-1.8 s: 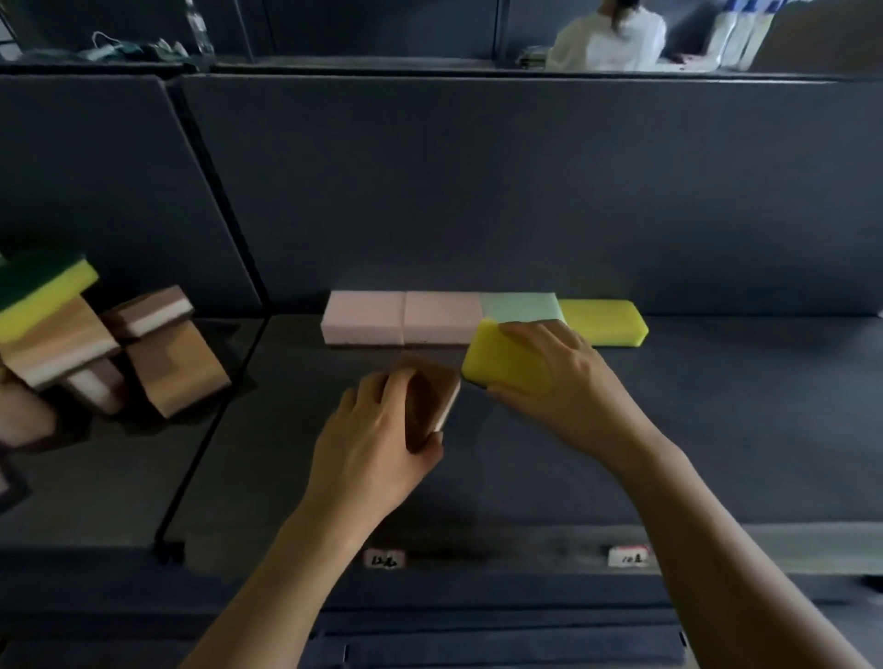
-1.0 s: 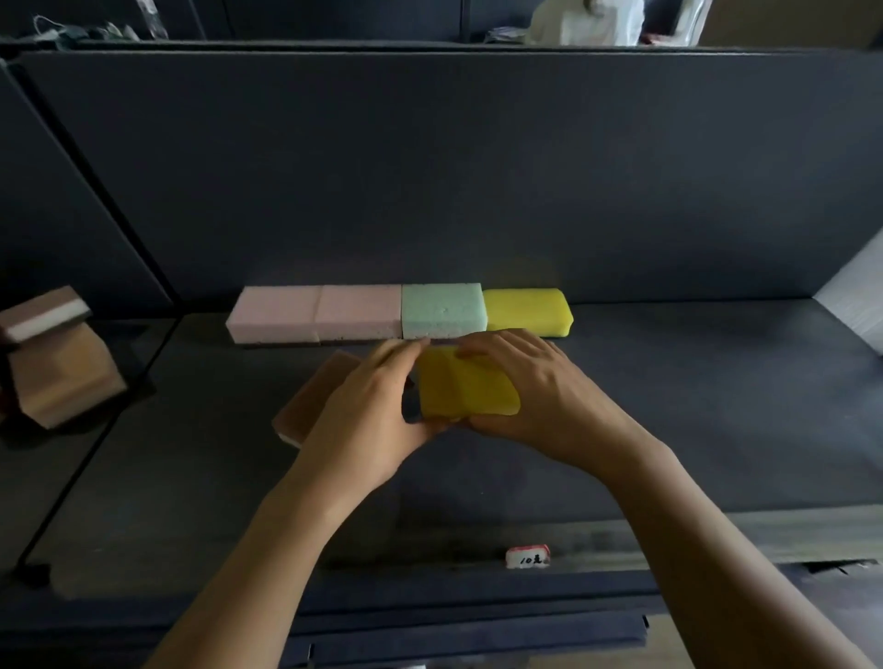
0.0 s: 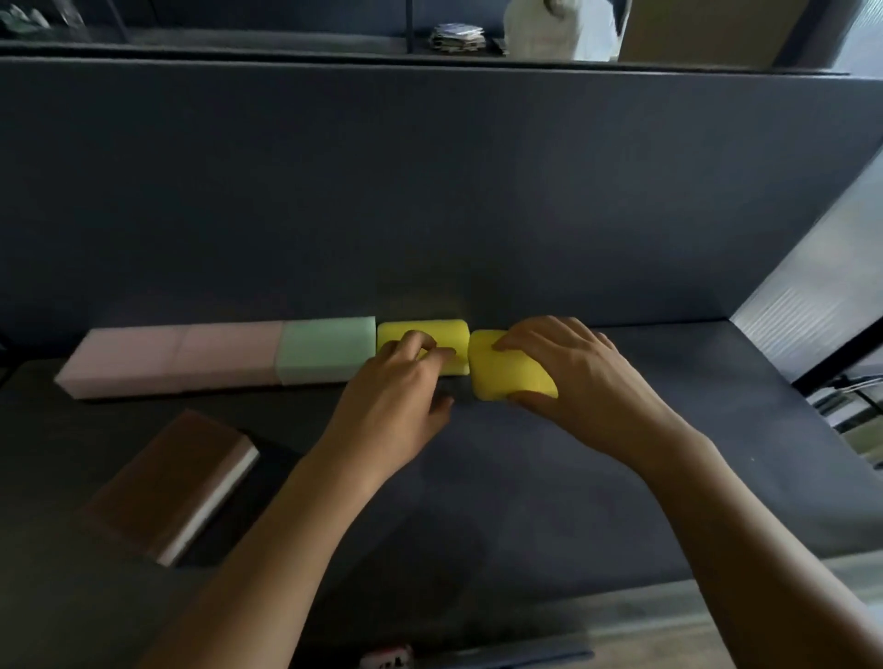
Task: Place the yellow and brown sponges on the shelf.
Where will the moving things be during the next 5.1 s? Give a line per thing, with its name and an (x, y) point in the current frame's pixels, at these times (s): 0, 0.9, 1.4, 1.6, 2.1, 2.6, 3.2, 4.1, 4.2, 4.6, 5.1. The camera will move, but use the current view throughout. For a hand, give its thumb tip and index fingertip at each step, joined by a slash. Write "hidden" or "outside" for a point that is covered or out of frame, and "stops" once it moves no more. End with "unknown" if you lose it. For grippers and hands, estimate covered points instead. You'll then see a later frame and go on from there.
yellow sponge: (513, 366) (511, 353) (501, 342) (499, 342) (525, 340) stops
brown and white sponge: (172, 486) (172, 486) (172, 486) (172, 486) (172, 486) (195, 459) (168, 472) (280, 430) (293, 429) (341, 418) (351, 426)
left hand: (452, 393)/(455, 341) (453, 391)/(469, 342) (455, 388)/(468, 339) (459, 388)/(470, 337) (399, 397)/(387, 337) (202, 504)/(121, 442) (109, 548)/(100, 434) (227, 487)/(217, 382) (240, 488)/(226, 381) (223, 486)/(221, 383) (253, 478)/(264, 411)
right hand: (510, 401)/(499, 341) (504, 372)/(489, 330) (494, 363)/(479, 326) (494, 365)/(479, 328) (411, 367)/(393, 322) (186, 448)/(181, 401) (114, 542)/(94, 447) (241, 479)/(219, 403) (258, 480)/(237, 402) (305, 461)/(287, 389) (328, 479)/(311, 402)

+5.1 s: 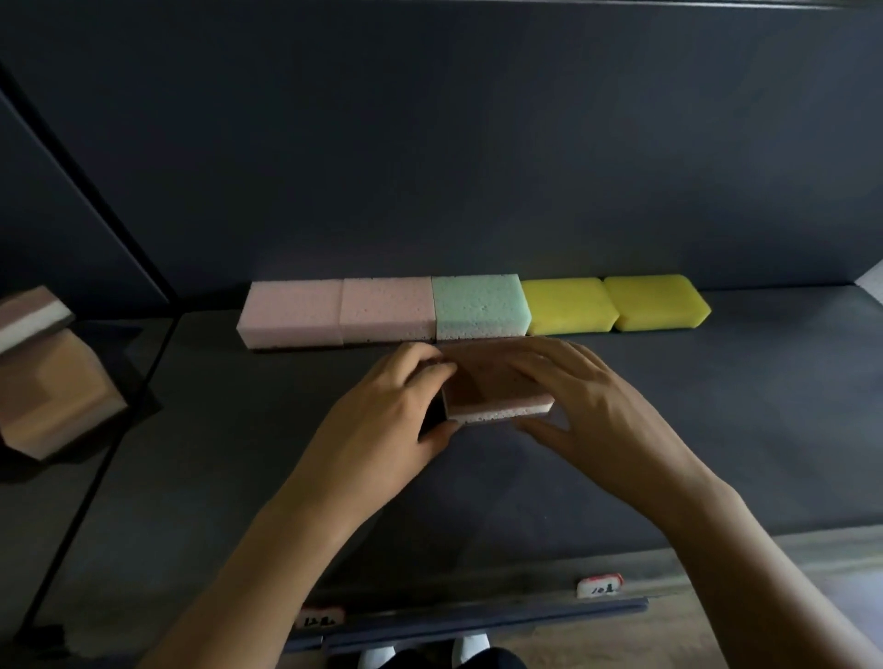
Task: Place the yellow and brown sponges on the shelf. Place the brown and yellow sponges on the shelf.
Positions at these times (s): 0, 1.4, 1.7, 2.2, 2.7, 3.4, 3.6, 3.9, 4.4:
brown and white sponge: (494, 381) (484, 362) (486, 360) (505, 346) stops
tan and white sponge: (55, 395) (55, 395) (55, 395) (55, 395) (55, 395) (55, 395) (55, 395) (61, 389) (118, 366)
left hand: (458, 421)/(457, 360) (448, 394)/(456, 352) (456, 398)/(455, 351) (357, 442)/(337, 395) (3, 537)/outside outside outside outside outside
right hand: (516, 425)/(502, 352) (525, 382)/(511, 337) (525, 390)/(512, 336) (407, 413)/(401, 357) (49, 497)/(27, 423) outside outside outside outside/(55, 367)

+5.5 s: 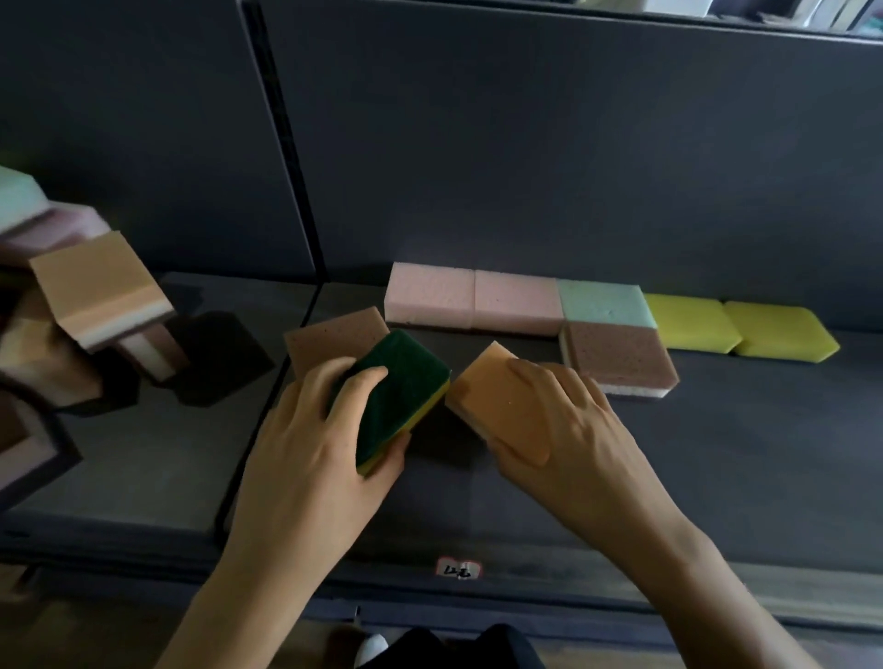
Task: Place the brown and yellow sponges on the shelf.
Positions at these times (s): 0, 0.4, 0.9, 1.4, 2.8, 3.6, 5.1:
yellow sponge with green pad: (390, 396) (429, 438) (422, 479) (422, 479) (422, 479) (422, 479) (530, 454)
tan and white sponge: (504, 401) (545, 396) (529, 394) (520, 372) (521, 365) (528, 349) (521, 349)
left hand: (399, 448)/(379, 376) (449, 494)/(429, 415) (523, 439)/(510, 319) (528, 428)/(525, 303) (534, 385)/(556, 328) (516, 356)/(554, 324) (526, 512)/(519, 415)
right hand: (494, 452)/(511, 374) (546, 446)/(558, 362) (539, 444)/(535, 353) (558, 434)/(571, 322) (614, 383)/(592, 343) (615, 381)/(586, 341) (560, 507)/(553, 413)

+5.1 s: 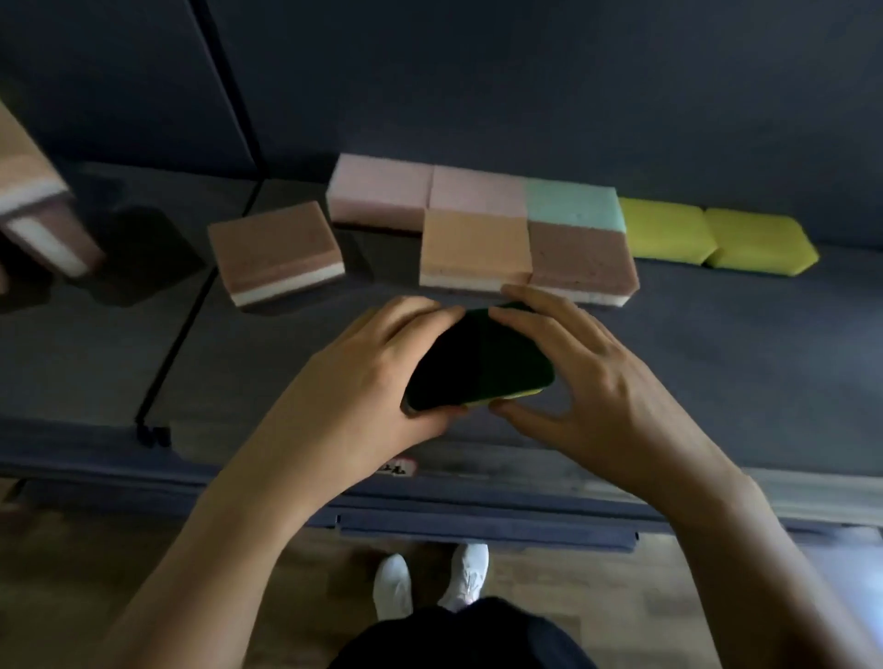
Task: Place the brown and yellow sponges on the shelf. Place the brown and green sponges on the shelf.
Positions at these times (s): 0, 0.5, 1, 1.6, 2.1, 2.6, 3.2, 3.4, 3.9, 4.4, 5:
yellow sponge with green pad: (477, 359) (656, 345) (732, 341) (717, 318) (686, 317) (676, 301) (665, 276) (679, 274) stops
brown and white sponge: (276, 252) (276, 252) (276, 252) (276, 252) (276, 252) (276, 252) (276, 252) (276, 252) (276, 252) (292, 245) (116, 318)
tan and white sponge: (25, 166) (25, 166) (25, 166) (25, 166) (25, 166) (25, 166) (25, 166) (25, 166) (25, 166) (25, 166) outside
left hand: (458, 408)/(458, 311) (627, 375)/(663, 302) (725, 388)/(737, 280) (711, 365)/(714, 250) (630, 322)/(617, 280) (617, 330)/(615, 285) (631, 329)/(621, 288) (641, 324)/(628, 279) (480, 342)/(455, 289) (306, 290)/(271, 207) (91, 358)/(56, 272)
right hand: (496, 405)/(496, 310) (715, 365)/(705, 307) (826, 329)/(800, 294) (745, 358)/(745, 295) (707, 346)/(691, 300) (684, 329)/(675, 289) (664, 309)/(655, 268) (672, 305)/(663, 256) (555, 306)/(536, 268) (310, 278)/(296, 232) outside

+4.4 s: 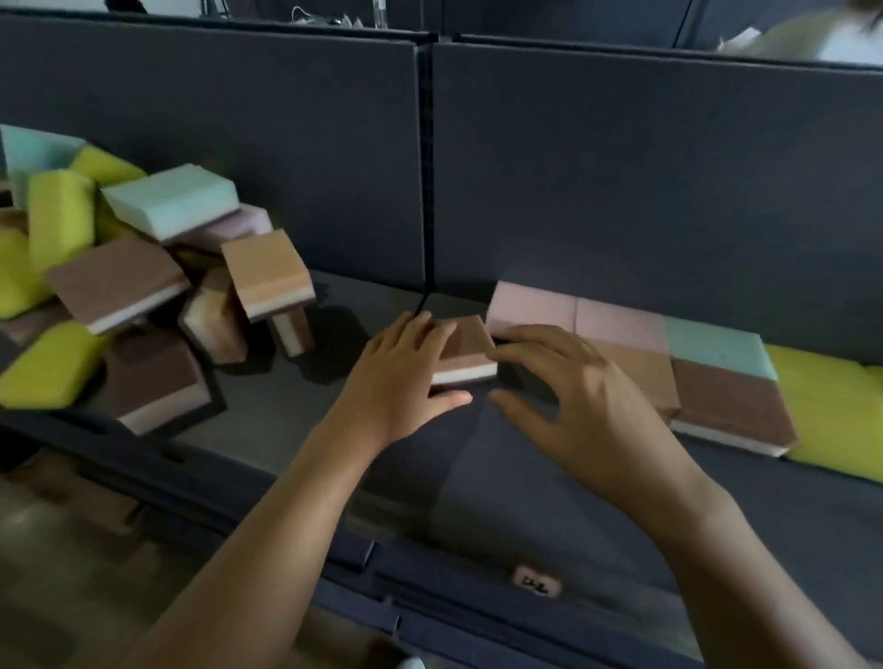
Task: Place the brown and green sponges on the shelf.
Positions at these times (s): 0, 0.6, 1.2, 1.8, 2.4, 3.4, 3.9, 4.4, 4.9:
brown and white sponge: (453, 350) (327, 394) (445, 410) (626, 489) (615, 487) stops
tan and white sponge: (268, 272) (249, 265) (428, 264) (665, 387) (591, 383) (523, 364) (526, 367) (531, 357) (531, 357)
left hand: (468, 393)/(448, 321) (319, 427)/(304, 357) (446, 450)/(429, 370) (648, 534)/(629, 447) (579, 423)/(568, 338) (518, 395)/(540, 344) (526, 394)/(549, 355) (532, 385)/(559, 347) (532, 389)/(557, 345)
right hand: (498, 392)/(490, 353) (192, 298)/(246, 228) (428, 311)/(419, 238) (665, 434)/(672, 350) (612, 431)/(599, 338) (608, 377)/(600, 349) (605, 396)/(597, 355) stops

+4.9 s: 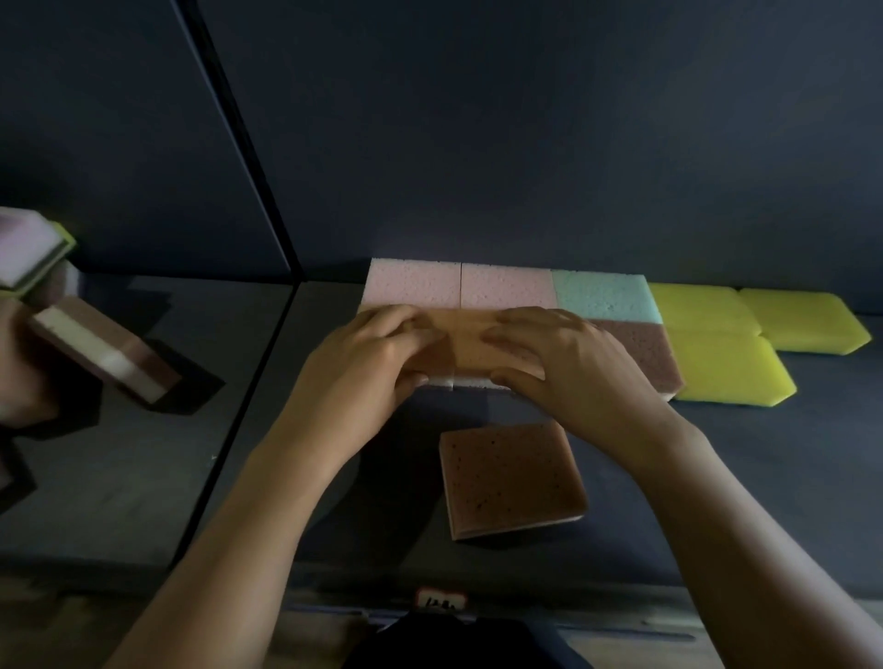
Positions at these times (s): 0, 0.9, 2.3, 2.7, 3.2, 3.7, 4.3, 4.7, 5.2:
brown and white sponge: (512, 479) (540, 470) (600, 456) (602, 451) (599, 432) (594, 426) (625, 400) (625, 400) hidden
left hand: (419, 382)/(439, 328) (559, 546)/(539, 403) (525, 414)/(576, 363) (525, 409)/(580, 358) (528, 413)/(581, 359) (540, 413)/(579, 358) (440, 485)/(450, 435) (156, 514)/(153, 461) outside
right hand: (497, 378)/(486, 333) (557, 544)/(539, 423) (631, 514)/(618, 444) (634, 502)/(622, 434) (635, 476)/(624, 414) (631, 478)/(618, 409) (545, 479)/(534, 431) (226, 490)/(219, 422) outside

